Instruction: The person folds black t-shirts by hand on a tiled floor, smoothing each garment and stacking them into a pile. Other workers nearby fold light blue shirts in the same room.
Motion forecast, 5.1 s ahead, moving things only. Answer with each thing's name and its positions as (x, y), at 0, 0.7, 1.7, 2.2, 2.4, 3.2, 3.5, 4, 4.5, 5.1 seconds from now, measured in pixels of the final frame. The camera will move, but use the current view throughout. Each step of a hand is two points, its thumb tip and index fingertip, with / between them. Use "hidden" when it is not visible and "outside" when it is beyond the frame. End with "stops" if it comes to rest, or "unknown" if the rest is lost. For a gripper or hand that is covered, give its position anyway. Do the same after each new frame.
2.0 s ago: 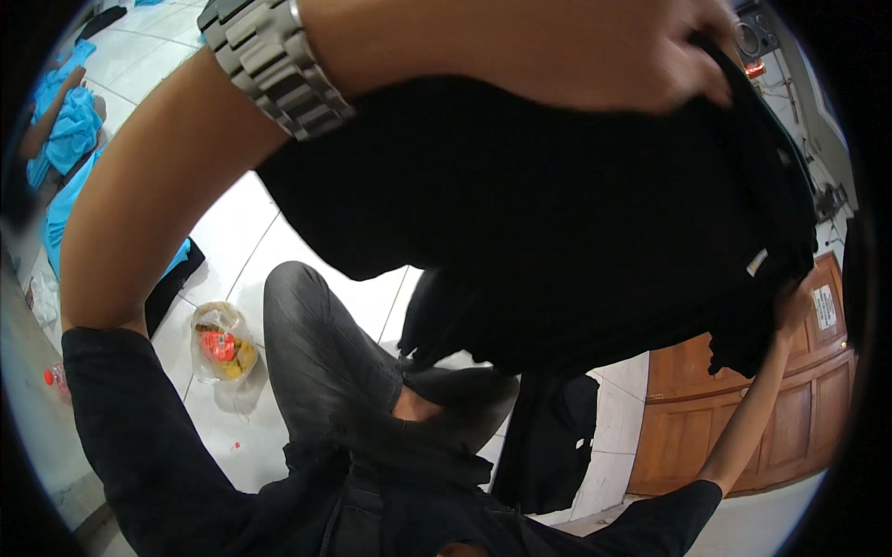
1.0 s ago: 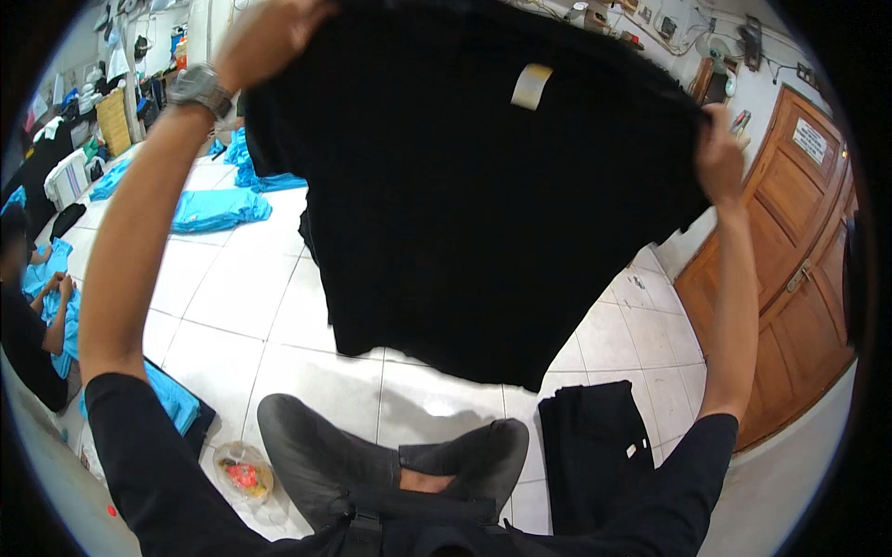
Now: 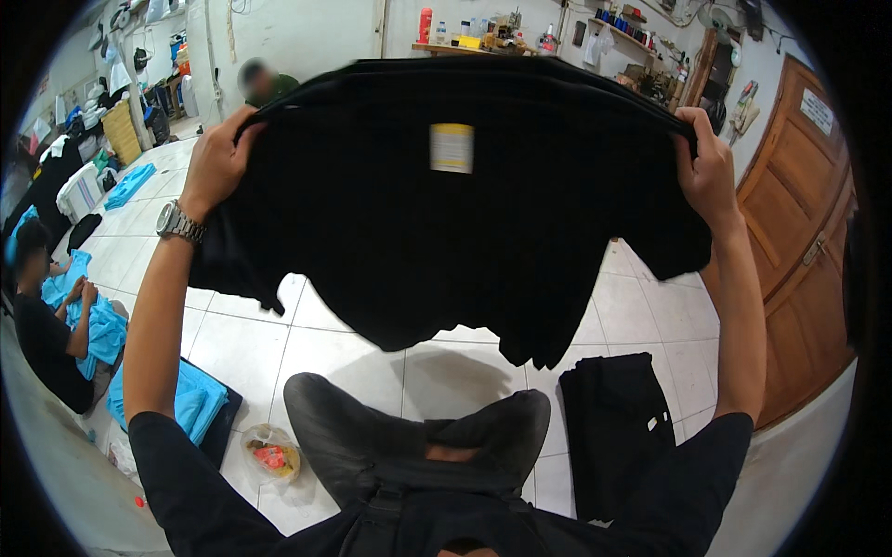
bunch of black t-shirts: (449, 216) (436, 221) (413, 213) (423, 218) (409, 218) (439, 216) (472, 237) (433, 189) (458, 210) (448, 253)
left hand: (268, 134)/(272, 121) (212, 171)/(214, 165) (243, 166)/(241, 162) (226, 151)/(228, 138) (231, 145)/(234, 133) (308, 99)/(308, 92) (255, 79)/(261, 67) (201, 47)/(200, 39) (202, 54)/(202, 39) (339, 104)/(326, 101)
right hand: (676, 129)/(678, 112) (618, 17)/outside (659, 13)/outside (690, 42)/(685, 26) (692, 41)/(688, 26) (723, 85)/(723, 71) (691, 109)/(690, 92) (631, 96)/(634, 52) (670, 132)/(677, 110) (599, 152)/(606, 143)

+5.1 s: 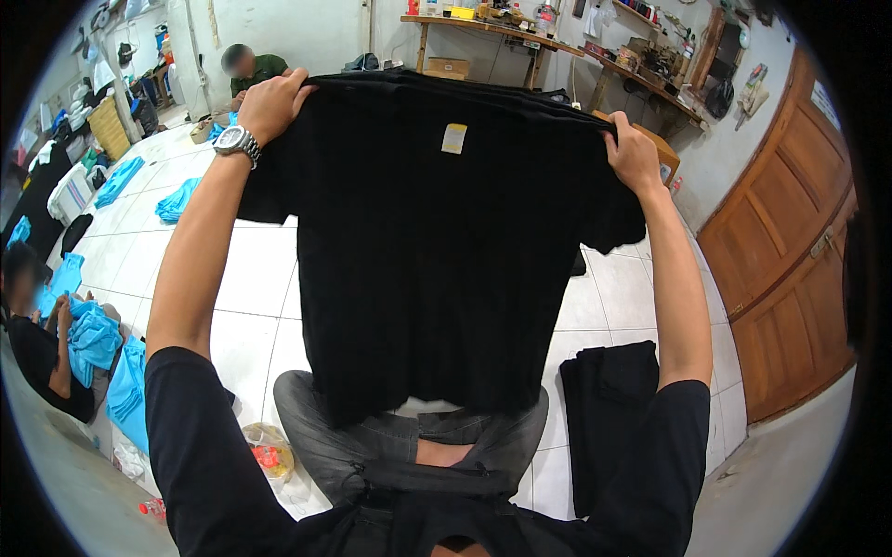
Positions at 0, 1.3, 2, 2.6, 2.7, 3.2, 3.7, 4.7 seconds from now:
bunch of black t-shirts: (435, 244) (420, 399) (419, 387) (420, 384) (422, 384) (415, 379) (417, 394) (425, 394)
left hand: (309, 84)/(294, 81) (323, 483)/(312, 467) (350, 334)/(336, 326) (346, 305)/(335, 302) (344, 310)/(338, 305) (297, 455)/(292, 440) (330, 389)/(321, 397) (344, 354)/(341, 358)
right hand: (606, 130)/(613, 120) (534, 465)/(537, 448) (487, 333)/(497, 325) (489, 312)/(502, 309) (489, 317)/(498, 313) (572, 436)/(574, 428) (553, 387)/(552, 388) (511, 353)/(518, 358)

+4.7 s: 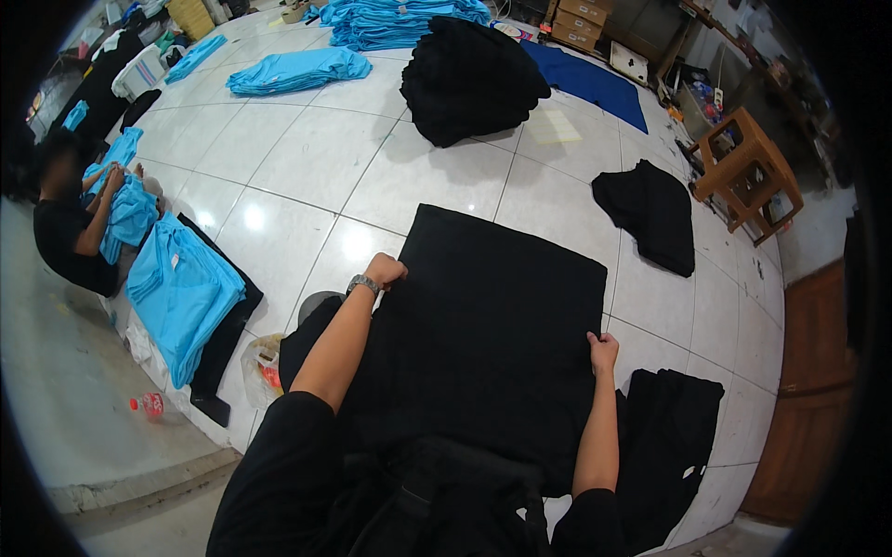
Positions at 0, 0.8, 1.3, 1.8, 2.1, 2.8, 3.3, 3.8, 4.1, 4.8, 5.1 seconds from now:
left hand: (405, 275)/(399, 277) (401, 267)/(391, 274) (409, 272)/(401, 273) (406, 276)/(395, 267) (414, 262)/(404, 254) (423, 236)/(414, 229) (320, 433)/(324, 422) (411, 269)/(402, 267) (394, 283)/(381, 279) (401, 289)/(392, 283) (405, 291)/(398, 284)
right hand: (587, 332)/(592, 341) (585, 335)/(593, 336) (584, 328)/(584, 334) (585, 333)/(587, 336) (589, 328)/(597, 327) (609, 286)/(613, 287) (593, 490)/(599, 476) (601, 329)/(600, 331) (577, 343)/(582, 348) (587, 337)/(588, 346) (588, 336)/(584, 343)

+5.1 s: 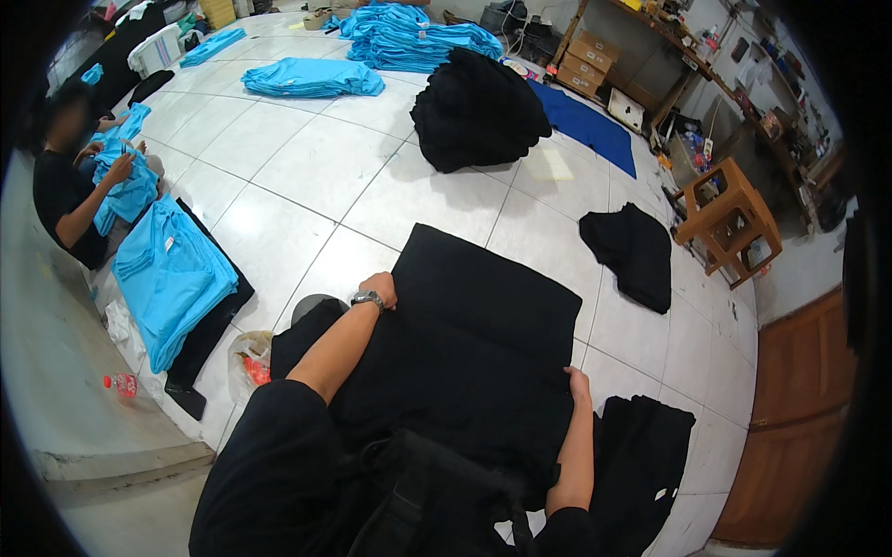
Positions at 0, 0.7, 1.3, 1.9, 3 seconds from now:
left hand: (394, 305)/(387, 298) (386, 277)/(382, 284) (398, 277)/(392, 281) (402, 268)/(400, 271) (405, 292)/(390, 284)

